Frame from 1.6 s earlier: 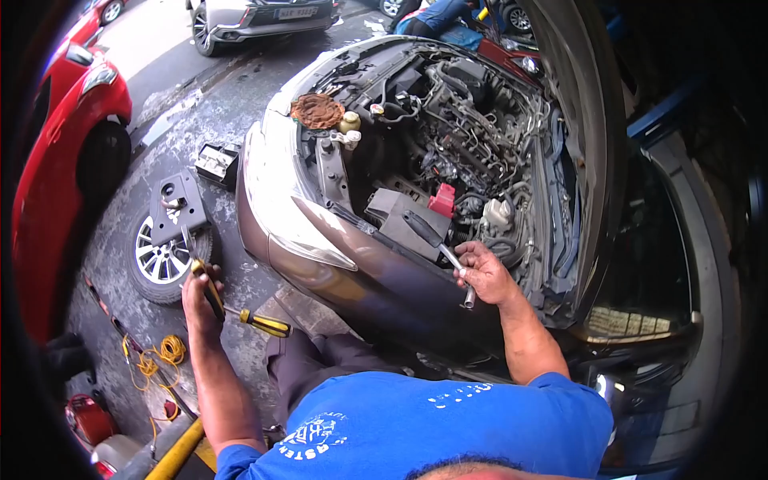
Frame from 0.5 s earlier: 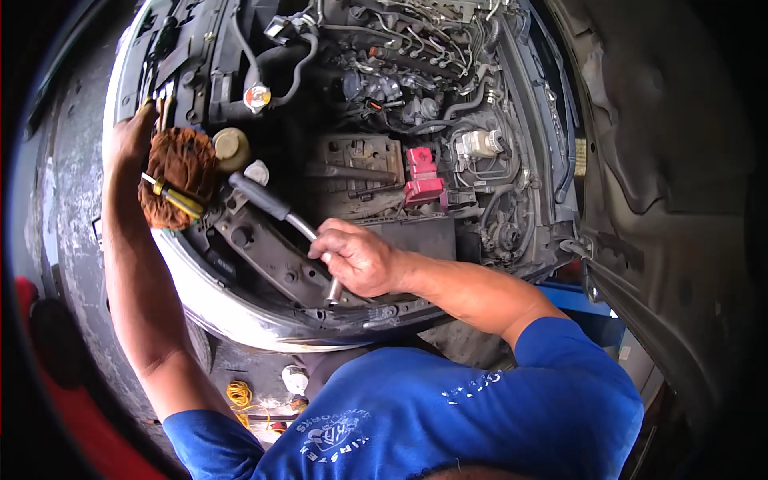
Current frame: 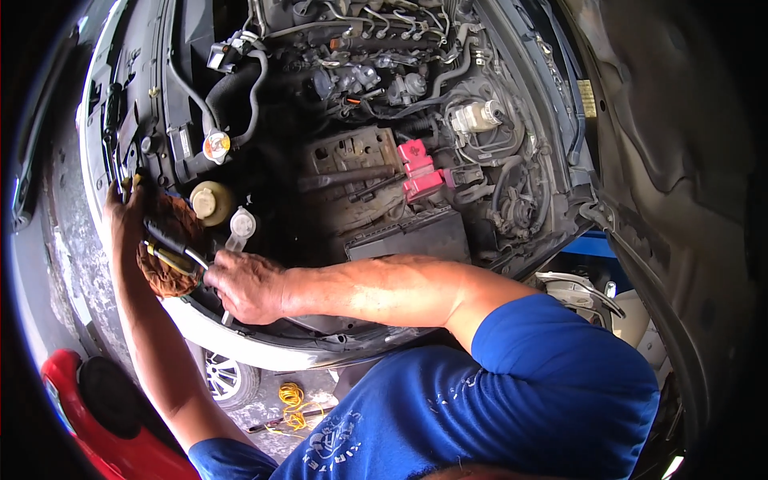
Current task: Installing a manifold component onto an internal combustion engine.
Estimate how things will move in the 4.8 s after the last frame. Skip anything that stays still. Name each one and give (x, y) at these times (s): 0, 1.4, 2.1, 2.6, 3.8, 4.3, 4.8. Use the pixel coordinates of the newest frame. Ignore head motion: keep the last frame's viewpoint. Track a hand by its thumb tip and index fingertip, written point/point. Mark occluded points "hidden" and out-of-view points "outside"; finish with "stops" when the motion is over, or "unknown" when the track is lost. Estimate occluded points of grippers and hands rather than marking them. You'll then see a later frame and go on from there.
left hand: (135, 187)/(119, 180) (132, 245)/(121, 249) (124, 255)/(116, 256) (118, 259)/(113, 259) (107, 247)/(98, 243) (126, 254)/(108, 241) (112, 257)/(110, 257)
right hand: (223, 297)/(219, 287) (426, 147)/(426, 144) (386, 122)/(387, 116) (377, 122)/(384, 108) (412, 137)/(407, 132) (482, 183)/(475, 155) (504, 187)/(501, 156)

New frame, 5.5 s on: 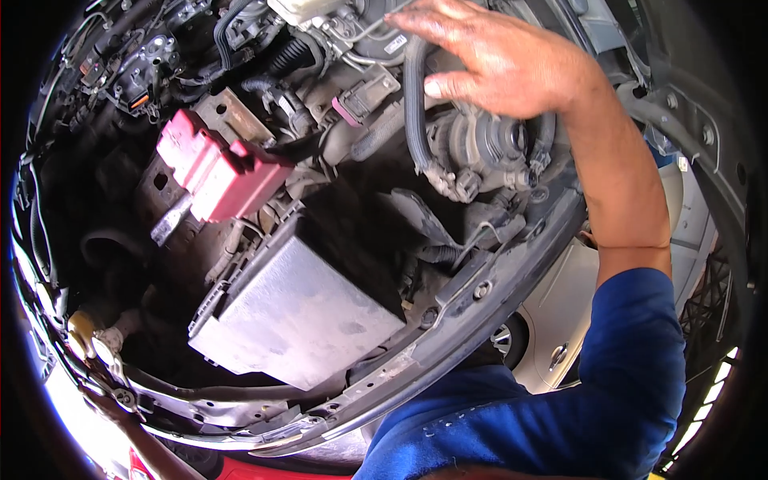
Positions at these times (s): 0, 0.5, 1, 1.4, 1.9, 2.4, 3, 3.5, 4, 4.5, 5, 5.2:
left hand: (78, 385)/(85, 372) (70, 370)/(67, 358) (72, 354)/(48, 343) unknown
right hand: (434, 83)/(401, 15) (437, 75)/(401, 1) (429, 81)/(405, 17) (420, 78)/(397, 14) (429, 115)/(409, 13) (444, 119)/outside (450, 73)/(483, 9) outside (340, 59)/outside (314, 309)/(288, 222) (302, 313)/(285, 233) (303, 312)/(286, 232)

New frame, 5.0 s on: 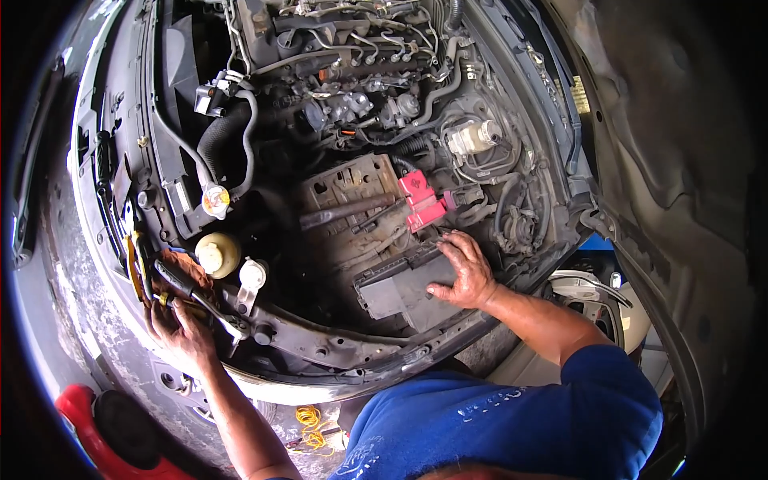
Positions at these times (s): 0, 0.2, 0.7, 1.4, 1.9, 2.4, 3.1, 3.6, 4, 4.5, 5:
rusty flanged manifold pipe: hidden hidden hidden (188, 393) (188, 393) (188, 393) (189, 379) (193, 377) (194, 385) (206, 417) (215, 428)
left hand: (174, 298)/(156, 299) (173, 299)/(154, 300) (174, 298)/(154, 302) (174, 345)/(157, 344) (368, 439)/(367, 441) (236, 434)/(237, 435) (187, 383)/(190, 382) (190, 381)/(193, 381) (188, 388)/(193, 387) (201, 407)/(202, 407) (216, 427)/(210, 417)
right hand: (430, 288)/(442, 245) (430, 288)/(442, 245) (432, 285)/(442, 240) (439, 235)/(446, 197) (428, 227)/(436, 190) (450, 226)/(463, 197) (390, 328)/(426, 304) (388, 336)/(426, 313) (383, 335)/(420, 312) (323, 347)/(354, 322) (296, 382)/(323, 340)

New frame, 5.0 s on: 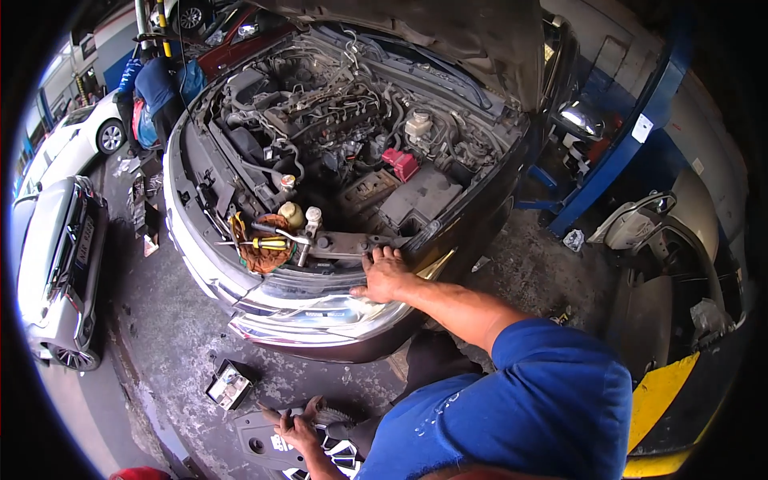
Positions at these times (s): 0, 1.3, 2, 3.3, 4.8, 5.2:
rusty flanged manifold pipe: (294, 419) (353, 272) (346, 275) (321, 283) hidden hidden
left hand: (296, 419)/(290, 412) (356, 263)/(354, 254) (349, 265)/(339, 257) (335, 256)/(304, 259) (364, 242)/(351, 249) (367, 240)/(353, 246)
right hand: (355, 290)/(368, 253) (476, 144)/(474, 135) (485, 143)/(481, 134) (488, 148)/(482, 142) (514, 139)/(502, 134) (512, 144)/(500, 142)

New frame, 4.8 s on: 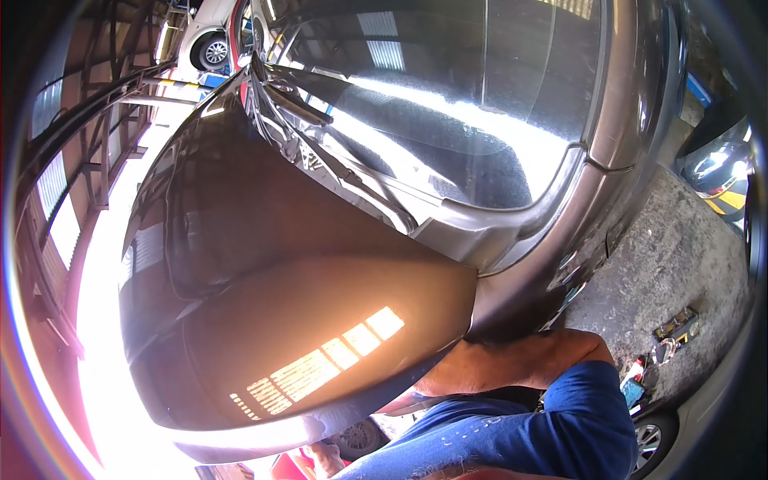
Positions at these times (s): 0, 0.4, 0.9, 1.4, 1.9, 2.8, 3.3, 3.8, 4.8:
rusty flanged manifold pipe: hidden hidden hidden (328, 427) (350, 425) (326, 420) (320, 393) (331, 379) (331, 385)
thin metal gasket: hidden hidden hidden hidden hidden hidden hidden (328, 383) (331, 261)
left hand: (292, 425)/(298, 417) (294, 423)/(300, 415) (302, 426)/(308, 418) (311, 430)/(305, 420) (332, 429)/(327, 414) (316, 426)/(311, 411) (311, 393)/(312, 382) (316, 379)/(320, 372) (326, 390)/(334, 374)
right hand: (405, 377)/(389, 360) (407, 378)/(395, 363) (407, 372)/(392, 358) (403, 341)/(400, 321) (424, 318)/(435, 288) (428, 307)/(438, 281) (387, 365)/(392, 345) (345, 394)/(339, 364) (330, 268)/(329, 252)

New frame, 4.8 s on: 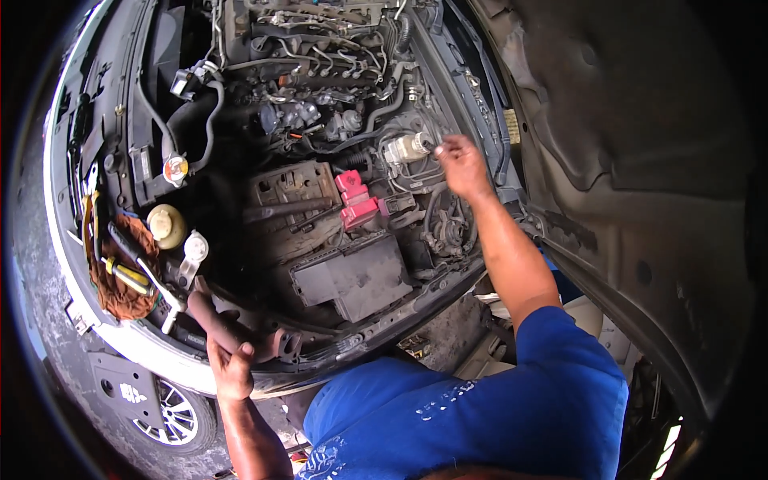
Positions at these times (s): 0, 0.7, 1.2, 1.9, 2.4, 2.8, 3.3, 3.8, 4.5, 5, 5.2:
rusty flanged manifold pipe: (238, 337) (230, 337) (233, 332) (233, 338) (248, 322) (247, 307) (296, 343) (342, 365) (349, 367) (380, 371) (383, 364)
thin metal gasket: (432, 145) (474, 90) (477, 88) (486, 82) (408, 134) (322, 255) (349, 321) (400, 326) (420, 325) (411, 344) (402, 335)
left hand: (248, 347)/(227, 312) (253, 342)/(235, 307) (264, 340)/(244, 303) (263, 347)/(241, 312) (276, 342)/(243, 293) (261, 310)/(247, 285) (330, 348)/(302, 312) (383, 370)/(335, 325) (385, 370)/(352, 331) (411, 375)/(373, 333) (416, 366)/(380, 324)
right hand: (435, 151)/(440, 140) (475, 92)/(478, 87) (470, 92)/(473, 93) (487, 88)/(488, 90) (415, 135)/(416, 136) (334, 241)/(320, 230) (360, 306)/(348, 297) (416, 313)/(404, 302) (437, 327)/(421, 301) (426, 335)/(413, 324) (412, 329)/(406, 321)

